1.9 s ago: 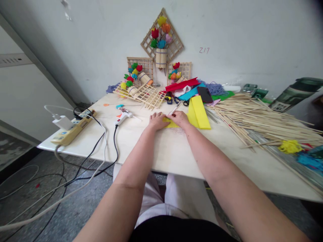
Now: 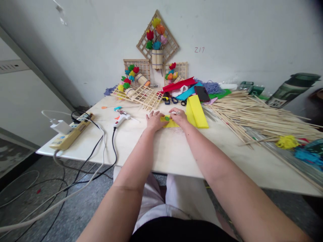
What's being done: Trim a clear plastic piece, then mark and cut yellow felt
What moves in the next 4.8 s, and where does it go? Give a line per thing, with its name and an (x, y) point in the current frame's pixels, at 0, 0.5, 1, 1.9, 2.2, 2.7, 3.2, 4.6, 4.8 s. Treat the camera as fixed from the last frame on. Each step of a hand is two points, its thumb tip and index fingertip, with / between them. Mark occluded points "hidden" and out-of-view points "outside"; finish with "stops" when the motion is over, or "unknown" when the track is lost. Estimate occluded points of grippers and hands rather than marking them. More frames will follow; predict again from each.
left hand: (168, 121)/(165, 116) (166, 123)/(164, 119) (168, 125)/(164, 119) (169, 124)/(166, 121) (169, 124)/(166, 121) (170, 124)/(166, 121) (167, 125)/(165, 120) (171, 132)/(170, 125) (171, 131)/(169, 125)

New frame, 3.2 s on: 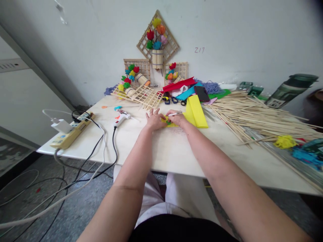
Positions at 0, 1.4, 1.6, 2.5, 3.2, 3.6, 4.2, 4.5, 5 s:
white marking pen: (175, 114) (177, 114) (178, 110) (174, 109) stops
left hand: (167, 125)/(165, 119) (171, 131)/(170, 124) stops

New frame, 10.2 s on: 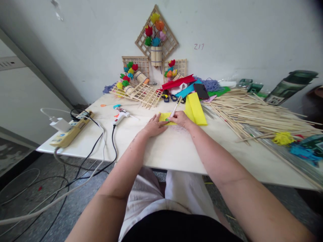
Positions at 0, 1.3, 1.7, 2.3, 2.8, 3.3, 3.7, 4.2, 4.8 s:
left hand: (167, 128)/(168, 122) (166, 126)/(166, 121) (166, 126)/(166, 121) (166, 126)/(167, 121) (166, 126)/(166, 120) (166, 126)/(165, 120) (166, 126)/(165, 119) (166, 126)/(165, 119) (163, 118)/(162, 116)

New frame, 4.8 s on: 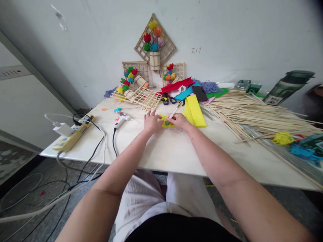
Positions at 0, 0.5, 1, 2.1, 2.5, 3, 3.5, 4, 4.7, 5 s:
white marking pen: (175, 110) (176, 109) (184, 108) (179, 114) (180, 114) (176, 112) (175, 116) (175, 117) (176, 116) (181, 112)
small green petal template: (167, 122) (167, 123) (163, 112) (170, 116) (173, 116) (170, 113) (170, 117) stops
left hand: (163, 121)/(161, 118) (168, 123)/(163, 122) (163, 111)/(161, 113) (170, 117)/(167, 118) (170, 121)/(167, 114) (171, 124)/(167, 115) (171, 124)/(166, 118) (171, 124)/(166, 120) (171, 124)/(170, 121) (172, 124)/(170, 121)
right hand: (167, 120)/(167, 120) (168, 117)/(168, 118) (172, 112)/(172, 114) (172, 115)/(171, 114) (176, 115)/(174, 113) (172, 112)/(170, 110) (172, 115)/(170, 114) (171, 117)/(169, 114) (172, 116)/(170, 114) (175, 112)/(172, 111)

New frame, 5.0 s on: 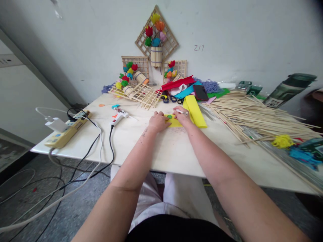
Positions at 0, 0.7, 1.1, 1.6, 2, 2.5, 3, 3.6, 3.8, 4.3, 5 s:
white marking pen: (181, 112) (177, 117) (176, 117) (182, 107) (179, 108) (178, 108) (178, 108) (178, 108) stops
right hand: (175, 111)/(172, 110) (172, 117)/(169, 113) (171, 116)/(168, 112) (173, 110)/(172, 112) stops

